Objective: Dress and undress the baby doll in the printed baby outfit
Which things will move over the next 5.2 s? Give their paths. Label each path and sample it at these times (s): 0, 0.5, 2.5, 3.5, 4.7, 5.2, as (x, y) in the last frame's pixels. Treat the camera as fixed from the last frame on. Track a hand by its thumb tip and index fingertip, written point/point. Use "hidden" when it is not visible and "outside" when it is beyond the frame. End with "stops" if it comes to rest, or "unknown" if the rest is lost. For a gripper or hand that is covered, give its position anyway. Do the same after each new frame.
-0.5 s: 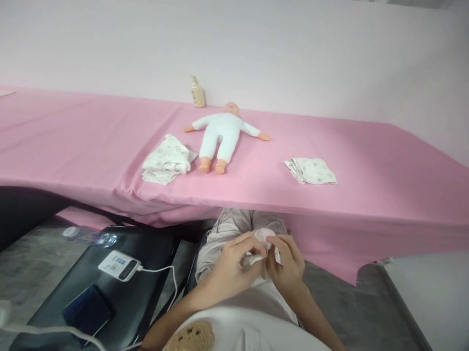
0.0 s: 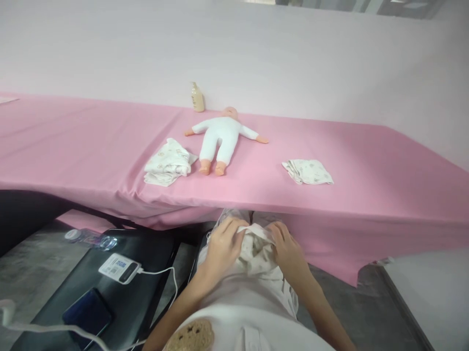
printed white baby shirt: (256, 252) (256, 260) (275, 230) (265, 169) (262, 148) (264, 153)
left hand: (243, 230)/(248, 230) (223, 224)/(229, 225) (197, 180)/(202, 184) (239, 142)/(238, 144) (221, 126)/(215, 124) (216, 122)/(211, 118)
right hand: (280, 240)/(268, 231) (282, 244)/(276, 240) unknown

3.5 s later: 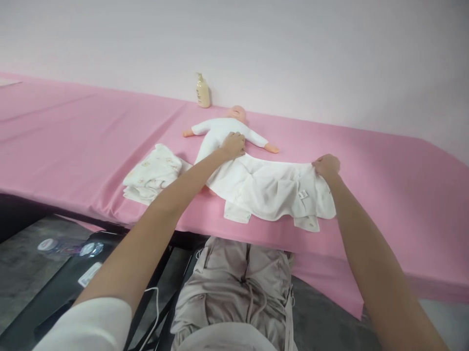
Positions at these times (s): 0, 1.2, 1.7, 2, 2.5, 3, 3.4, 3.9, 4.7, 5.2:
printed white baby shirt: (273, 189) (271, 168) (273, 175) (273, 175) (273, 175) (273, 175) (240, 168) (250, 172) (244, 173) (247, 164)
baby doll: (221, 133) (225, 136) (223, 133) (227, 102) (290, 177) (287, 179) (285, 176) (292, 177) (290, 179) (290, 180)
left hand: (244, 151)/(243, 152) (225, 130)/(218, 126) (219, 126)/(214, 120) (220, 99)/(210, 83) (279, 160)/(269, 149) (279, 170)/(271, 163) (261, 168)/(262, 172) (244, 160)/(244, 159) (236, 146)/(235, 148) (261, 167)/(264, 169)
right hand: (313, 164)/(314, 164) (248, 152)/(248, 151) (227, 150)/(234, 155) (241, 132)/(237, 137) (311, 162)/(297, 163) (309, 168)/(310, 170) (266, 159)/(264, 142) (258, 152)/(258, 143) (247, 156)/(248, 152) unknown

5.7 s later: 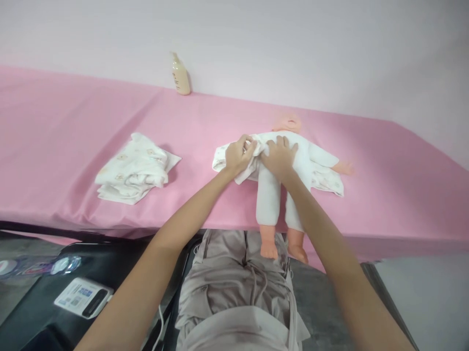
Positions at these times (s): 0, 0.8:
printed white baby shirt: (249, 156) (237, 156)

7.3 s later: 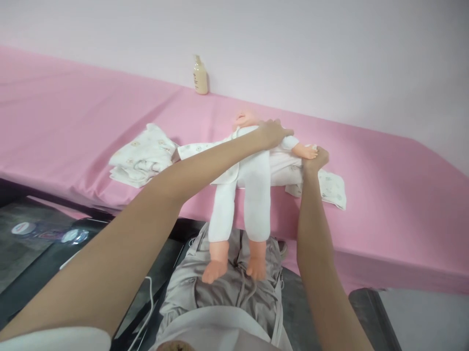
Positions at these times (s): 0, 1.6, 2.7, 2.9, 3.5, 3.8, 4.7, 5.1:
printed white baby shirt: (282, 170) (281, 166) (268, 174) (270, 171) (272, 171) (275, 169) (280, 164) (280, 169)
baby doll: (248, 166) (238, 169) stops
left hand: (279, 140)/(290, 137) (294, 135)/(286, 133) (295, 138)/(288, 137) (295, 139)/(289, 136) (296, 139)/(289, 135) (297, 140)/(289, 139) (293, 130)/(284, 129) (294, 146)/(291, 139)
right hand: (308, 148)/(306, 151) (313, 153)/(310, 148) (271, 162)/(273, 156) (280, 156)/(279, 155) (292, 152)/(290, 147) (305, 150)/(301, 145) (313, 154)/(319, 142) (308, 148)/(310, 142)

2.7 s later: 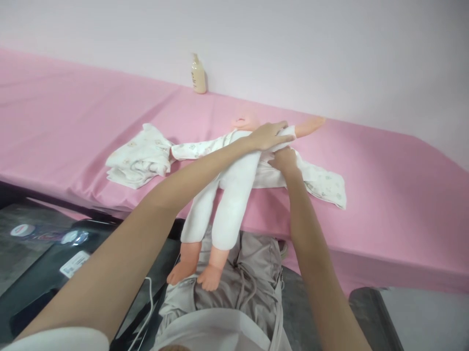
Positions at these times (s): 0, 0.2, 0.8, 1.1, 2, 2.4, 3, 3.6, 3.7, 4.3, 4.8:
printed white baby shirt: (267, 174) (269, 171) (271, 171) (274, 168) (279, 163) (280, 168) (281, 169) (278, 169) (276, 169) (286, 150) (262, 156)
left hand: (294, 137)/(287, 136) (294, 138)/(288, 135) (295, 138)/(288, 134) (296, 139)/(288, 138) (292, 129)/(283, 128) (294, 145)/(290, 138) (290, 154)/(284, 151) (288, 152)/(280, 146) (286, 155)/(281, 150) (281, 131)/(275, 138) (241, 127)/(243, 128)
right hand: (270, 162)/(273, 156) (279, 155)/(278, 154) (292, 151)/(290, 146) (305, 149)/(300, 144) (313, 153)/(319, 140) (308, 147)/(309, 141) (314, 150)/(319, 144) (310, 143)/(311, 135) (300, 140)/(300, 134) (263, 148)/(260, 139) (246, 156)/(233, 155)

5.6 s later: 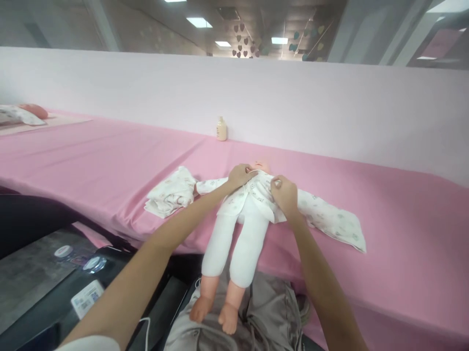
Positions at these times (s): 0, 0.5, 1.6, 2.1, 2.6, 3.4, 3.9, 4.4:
printed white baby shirt: (256, 195) (260, 196) (257, 175) (264, 172) (279, 184) (288, 185) stops
baby doll: (249, 210) (260, 207) (256, 189) (256, 189) (256, 186) stops
folded printed baby pants: (341, 225) (341, 225) (341, 225) (341, 225) (341, 225) (334, 221) (331, 221) hidden
left hand: (257, 173)/(253, 173) (253, 173)/(254, 173) (263, 186)/(257, 170) (243, 173)/(242, 175) (252, 178)/(254, 173) (255, 180)/(257, 176) (289, 313)/(308, 308) unknown
right hand: (270, 183)/(269, 184) (263, 186)/(276, 179) (260, 186)/(267, 178) unknown

